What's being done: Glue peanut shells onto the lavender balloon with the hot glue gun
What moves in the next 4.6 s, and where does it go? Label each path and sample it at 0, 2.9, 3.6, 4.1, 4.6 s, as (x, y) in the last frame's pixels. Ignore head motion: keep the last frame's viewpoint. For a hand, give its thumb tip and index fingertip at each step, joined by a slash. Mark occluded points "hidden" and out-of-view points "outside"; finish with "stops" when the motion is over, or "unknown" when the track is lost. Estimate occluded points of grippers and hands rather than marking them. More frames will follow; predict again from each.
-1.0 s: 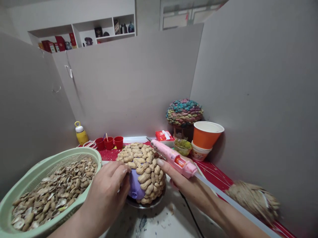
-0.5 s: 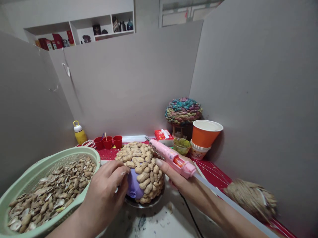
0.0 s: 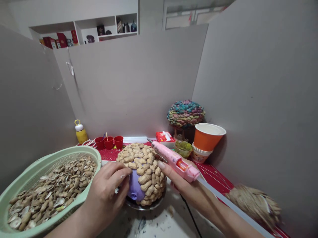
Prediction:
pink hot glue gun: (175, 161) (206, 187) (200, 183) (202, 184) (205, 186)
left hand: (126, 180)/(134, 175) outside outside outside outside
right hand: (160, 160)/(154, 160) (184, 195)/(185, 186) (189, 183)/(189, 189) (188, 181)/(185, 185) (189, 182)/(184, 186)

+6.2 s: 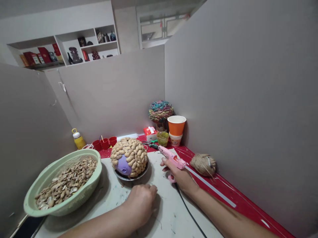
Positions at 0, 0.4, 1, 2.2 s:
left hand: (150, 202)/(152, 199) (118, 189)/(119, 193) (120, 190)/(123, 190) (118, 173)/(116, 178)

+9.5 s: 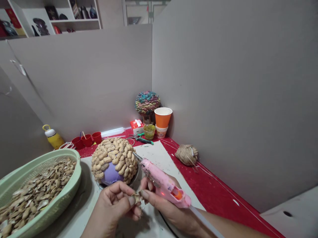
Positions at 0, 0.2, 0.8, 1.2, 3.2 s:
pink hot glue gun: (164, 183) (167, 185) (172, 186) (164, 192) (163, 193)
peanut shell piece: (138, 198) (138, 199) (128, 190) (135, 194) (134, 199)
left hand: (138, 194)/(134, 200) (139, 198)/(134, 202) (128, 187)/(126, 189) (132, 193)/(129, 193) (132, 201)/(128, 201)
right hand: (139, 190)/(142, 192) (141, 191)/(143, 193) (146, 184)/(151, 188) (141, 200)/(143, 191) (143, 200)/(143, 196)

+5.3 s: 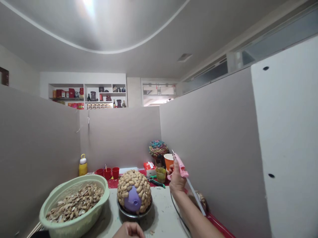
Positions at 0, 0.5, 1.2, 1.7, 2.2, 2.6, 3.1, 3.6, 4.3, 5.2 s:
pink hot glue gun: (181, 167) (176, 170) (169, 174) (168, 182) (168, 189) (165, 196) (165, 205) (166, 200) (164, 202) (156, 218)
peanut shell piece: hidden outside outside (144, 234) (143, 224) (137, 221) (128, 206) (128, 206) (129, 205) (122, 203)

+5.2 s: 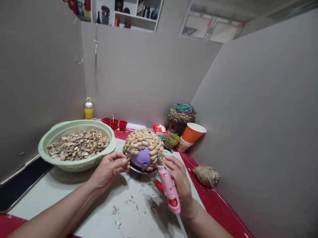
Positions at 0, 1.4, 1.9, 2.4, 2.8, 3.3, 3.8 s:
pink hot glue gun: (168, 187) (149, 173) (154, 172) (153, 172) (153, 172) (178, 183) (179, 188)
peanut shell piece: (128, 161) (125, 162) (126, 163) (126, 163) (125, 163) (127, 163) (134, 166)
left hand: (129, 160)/(125, 160) (126, 160)/(123, 161) (125, 161)/(123, 161) (124, 161)/(123, 162) (125, 162)/(124, 162) (127, 161)/(125, 162) (135, 163)/(131, 163)
right hand: (157, 176)/(160, 172) (153, 165)/(150, 169) (157, 164)/(154, 168) (157, 165)/(153, 167) (156, 165)/(152, 166) (163, 175)/(165, 165) (171, 193)/(162, 194)

